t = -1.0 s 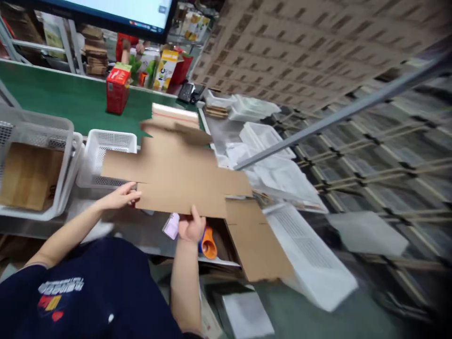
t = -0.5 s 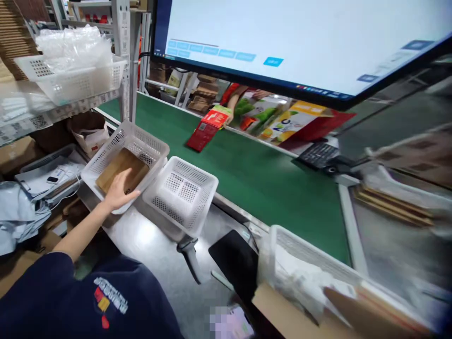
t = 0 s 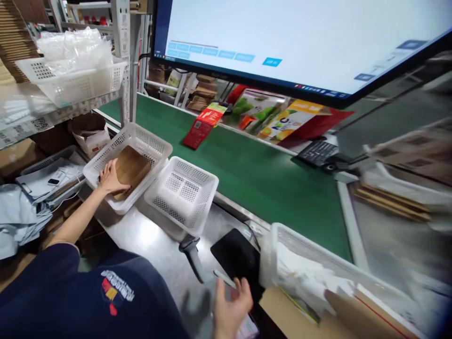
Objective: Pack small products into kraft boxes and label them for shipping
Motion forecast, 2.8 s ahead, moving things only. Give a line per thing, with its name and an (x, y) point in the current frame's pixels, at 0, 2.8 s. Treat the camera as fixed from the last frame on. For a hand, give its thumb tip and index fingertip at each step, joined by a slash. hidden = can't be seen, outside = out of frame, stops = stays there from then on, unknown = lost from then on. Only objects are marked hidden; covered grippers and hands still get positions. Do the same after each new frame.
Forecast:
small printed kraft box: (129, 170) (160, 252)
left hand: (129, 186)/(117, 161) (196, 301)/(191, 283)

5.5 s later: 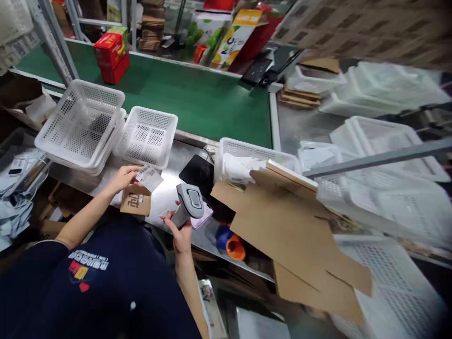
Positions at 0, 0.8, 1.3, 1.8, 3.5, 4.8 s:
white shipping label: (149, 177) (150, 185) (105, 179) (104, 188) (150, 198) (131, 230)
gray barcode scanner: (189, 203) (154, 220) (152, 210) (150, 201) (166, 194) (166, 194)
left hand: (138, 175)/(146, 172) (143, 179)/(151, 180) (108, 179)/(107, 181) (107, 184)/(100, 192) (149, 194)/(148, 194) (131, 221)/(128, 218)
right hand: (166, 214)/(171, 209) (140, 228)/(148, 225) unknown

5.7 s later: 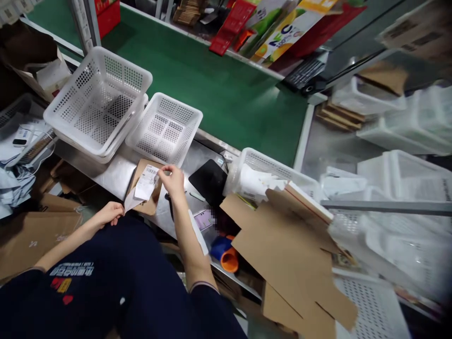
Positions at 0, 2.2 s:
white label backing paper: (131, 200) (92, 183)
left hand: (127, 213)/(121, 214) (88, 189)/(86, 190)
right hand: (160, 171)/(159, 173) (153, 162)/(154, 157)

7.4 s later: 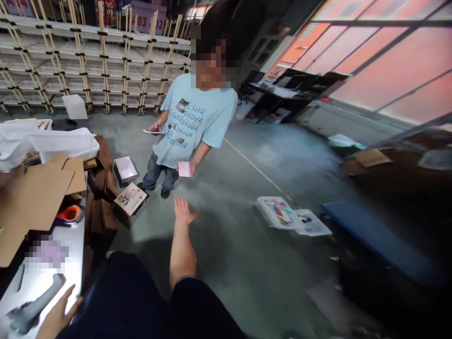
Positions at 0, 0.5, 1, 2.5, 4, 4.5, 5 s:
stack of pink and white packets: (185, 169) (185, 169) (165, 194) outside hidden outside (136, 157)
small bunch of pink and white packets: hidden hidden hidden hidden (78, 297) (45, 261) (45, 261)
left hand: (76, 302)/(78, 294) (67, 323)/(67, 314) (67, 326)/(67, 314) outside outside outside (109, 227)/(115, 226)
right hand: (202, 206)/(184, 201) (178, 191)/(173, 192) (168, 190)/(165, 200) outside (66, 299)/(72, 273) (47, 269)/(55, 277) (137, 172)/(139, 179)

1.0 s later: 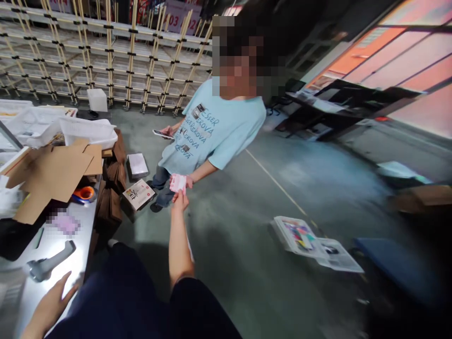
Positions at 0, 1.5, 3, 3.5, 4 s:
stack of pink and white packets: (178, 184) outside outside outside (156, 144)
small bunch of pink and white packets: hidden hidden (85, 263) (60, 227) (60, 227)
left hand: (75, 282)/(74, 274) (17, 242)/(10, 249) outside (36, 289)/(43, 281) (119, 207)/(124, 209)
right hand: (179, 183)/(175, 193) (21, 231)/(24, 225) (76, 261)/(82, 242) (64, 231)/(70, 240) (152, 161)/(153, 169)

